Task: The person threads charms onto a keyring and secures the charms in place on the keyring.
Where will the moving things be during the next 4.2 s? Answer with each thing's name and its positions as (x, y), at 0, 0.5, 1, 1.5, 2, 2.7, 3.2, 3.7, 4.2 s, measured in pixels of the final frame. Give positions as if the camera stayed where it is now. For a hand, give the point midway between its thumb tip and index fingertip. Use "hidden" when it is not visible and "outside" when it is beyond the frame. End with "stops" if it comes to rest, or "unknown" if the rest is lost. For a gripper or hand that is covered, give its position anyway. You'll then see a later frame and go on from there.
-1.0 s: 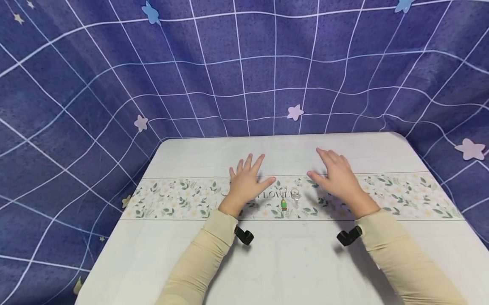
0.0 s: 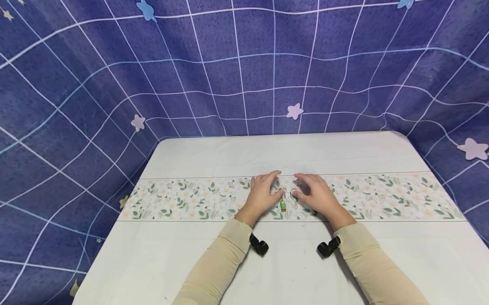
left hand: (277, 181) (279, 184) (278, 188) (278, 191) (277, 188) (277, 184) stops

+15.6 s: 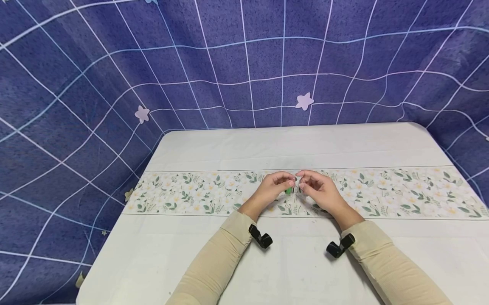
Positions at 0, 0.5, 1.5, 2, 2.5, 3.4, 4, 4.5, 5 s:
green charm keyring: (289, 191) (289, 190) (289, 191) (289, 191) (289, 190) (293, 189) (281, 188) (274, 189) (266, 190)
small silver key: (297, 186) (297, 186) (297, 186) (297, 186) (298, 185) (302, 185) (301, 185) (295, 188) (287, 193)
left hand: (289, 180) (289, 180) (289, 180) (289, 180) (290, 181) (290, 189) (279, 187) (271, 188) (263, 189)
right hand: (295, 180) (294, 180) (294, 181) (294, 180) (296, 179) (297, 178) (296, 179) (289, 183) (284, 185)

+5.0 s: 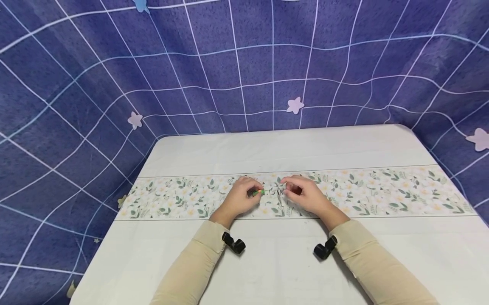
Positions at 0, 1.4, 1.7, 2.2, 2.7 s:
green charm keyring: (260, 192) (248, 194) (247, 194) stops
left hand: (257, 192) (249, 194) stops
right hand: (277, 187) (271, 197) (274, 200) (277, 196) (276, 194)

